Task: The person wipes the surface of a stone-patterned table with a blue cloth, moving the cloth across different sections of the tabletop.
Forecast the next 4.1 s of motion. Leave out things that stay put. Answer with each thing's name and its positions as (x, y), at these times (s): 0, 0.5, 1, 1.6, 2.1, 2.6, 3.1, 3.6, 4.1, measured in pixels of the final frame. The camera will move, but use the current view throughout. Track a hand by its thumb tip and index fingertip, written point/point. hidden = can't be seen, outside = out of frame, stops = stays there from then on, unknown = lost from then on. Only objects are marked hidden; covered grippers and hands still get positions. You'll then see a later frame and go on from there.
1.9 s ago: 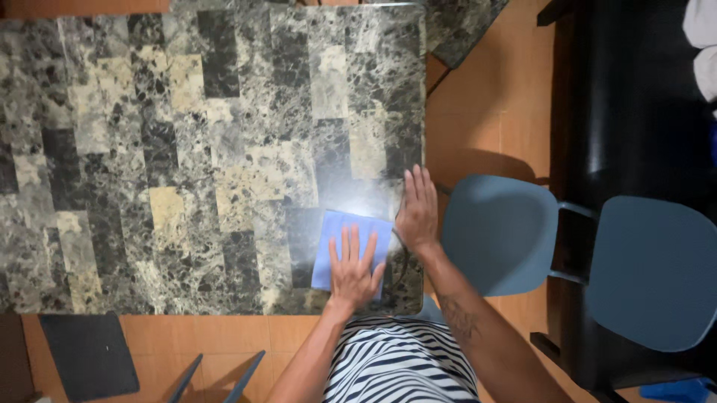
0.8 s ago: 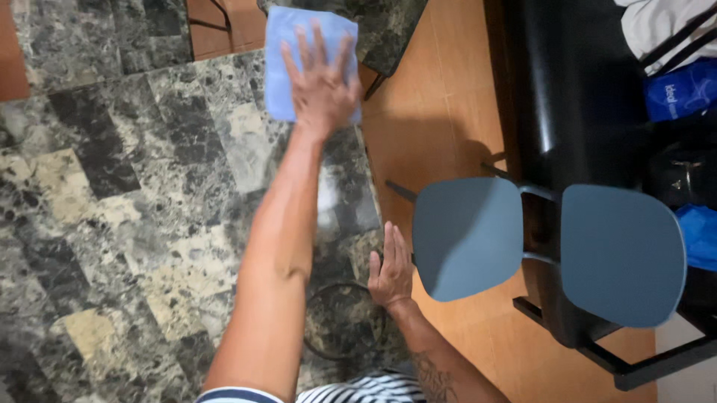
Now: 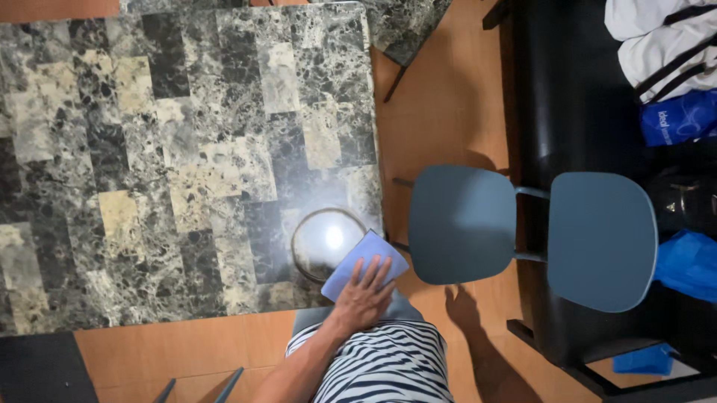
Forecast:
folded blue cloth: (365, 269) (352, 153) (341, 252) (292, 256) (329, 252) (354, 261) (143, 263) (198, 261) (211, 262)
left hand: (392, 296)/(398, 281) (384, 161)/(381, 133) (326, 303)/(334, 274) (165, 228)/(141, 199) (157, 195)/(130, 173) (129, 218)/(109, 185) (77, 222)/(61, 189) (190, 277)/(191, 248) (241, 265)/(230, 235)
right hand: (447, 286)/(451, 284) (436, 298)/(449, 290) (325, 273)/(346, 257) (248, 265)/(272, 243) (300, 235)/(331, 226) (322, 236)/(359, 239) (84, 290)/(114, 265) (170, 295)/(190, 270) (290, 240)/(305, 221)

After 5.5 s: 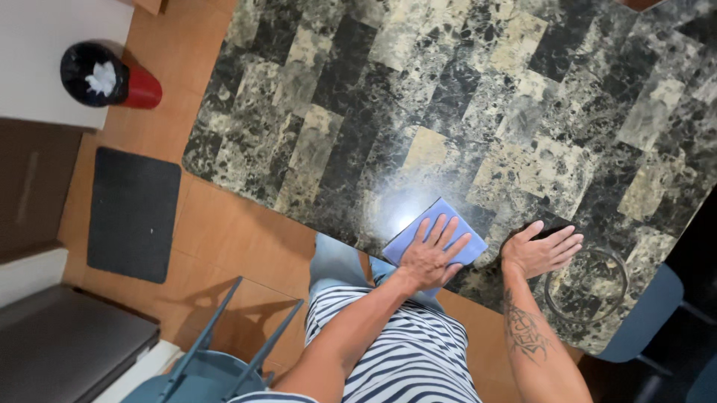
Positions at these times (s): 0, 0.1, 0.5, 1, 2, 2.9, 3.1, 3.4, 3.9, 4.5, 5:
folded blue cloth: (435, 244) (427, 244) (272, 178) (219, 141) (350, 164) (363, 86) (441, 121) (486, 146) (379, 102) (319, 26) (538, 128)
left hand: (462, 265)/(470, 233) (452, 257)/(458, 226) (299, 169)/(275, 144) (242, 124)/(210, 107) (380, 170)/(371, 136) (394, 94)/(385, 52) (468, 137)/(471, 100) (510, 168)/(525, 133) (406, 119)/(407, 83) (351, 31)/outside (557, 151)/(578, 115)
right hand: (540, 222)/(575, 227) (540, 222)/(575, 227) (542, 221)/(574, 229) (541, 222)/(572, 229) (538, 223)/(571, 226) (507, 188)/(536, 197) stops

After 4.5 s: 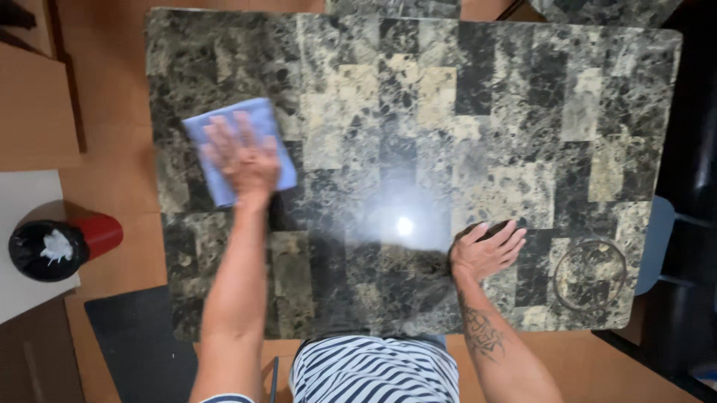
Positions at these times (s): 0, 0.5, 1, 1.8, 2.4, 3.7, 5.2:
folded blue cloth: (240, 152) (487, 153) (379, 81) (284, 49) (512, 55) (306, 307) (494, 176)
left hand: (272, 139)/(240, 112) (513, 167)/(518, 130) (413, 88)/(401, 50) (320, 39)/(293, 6) (544, 64)/(543, 27) (328, 315)/(323, 289) (524, 172)/(515, 144)
right hand: (484, 224)/(513, 222) (482, 224)/(512, 223) (489, 224)/(516, 222) (489, 227)/(517, 224) (491, 220)/(515, 220) (470, 236)/(501, 226) (565, 335)/(588, 315)

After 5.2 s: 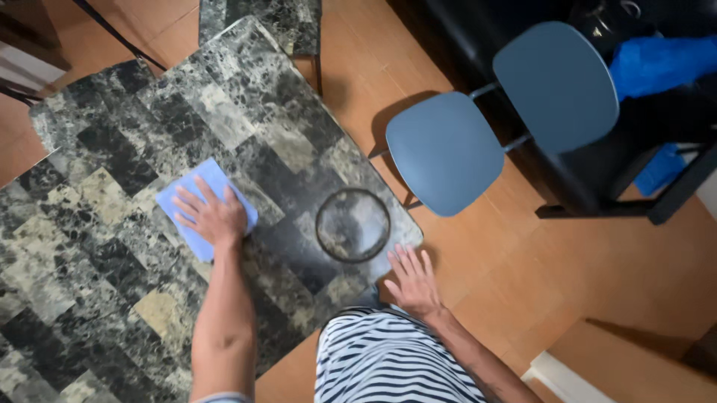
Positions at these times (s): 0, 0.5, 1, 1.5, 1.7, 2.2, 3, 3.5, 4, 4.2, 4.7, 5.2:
folded blue cloth: (206, 209) (308, 155) (320, 165) (221, 85) (253, 122) (340, 237) (218, 93) (242, 140) (237, 186) (261, 99) (274, 139) (241, 196)
left hand: (233, 186)/(199, 176) (336, 147)/(313, 123) (350, 150)/(324, 130) (241, 61)/(204, 55) (269, 98)/(238, 95) (355, 220)/(326, 225) (217, 68)/(187, 79) (236, 116)/(207, 131) (242, 161)/(208, 173) (276, 80)/(236, 72) (267, 111)/(236, 128) (242, 165)/(206, 176)
right hand: (382, 279)/(387, 249) (388, 183)/(399, 157) (350, 122)/(348, 116) (231, 32)/(220, 21) (202, 51)/(195, 41) (198, 61)/(197, 51) (216, 52)/(230, 54) (224, 40)/(239, 45) (295, 41)/(308, 54) (299, 36)/(311, 51) outside outside

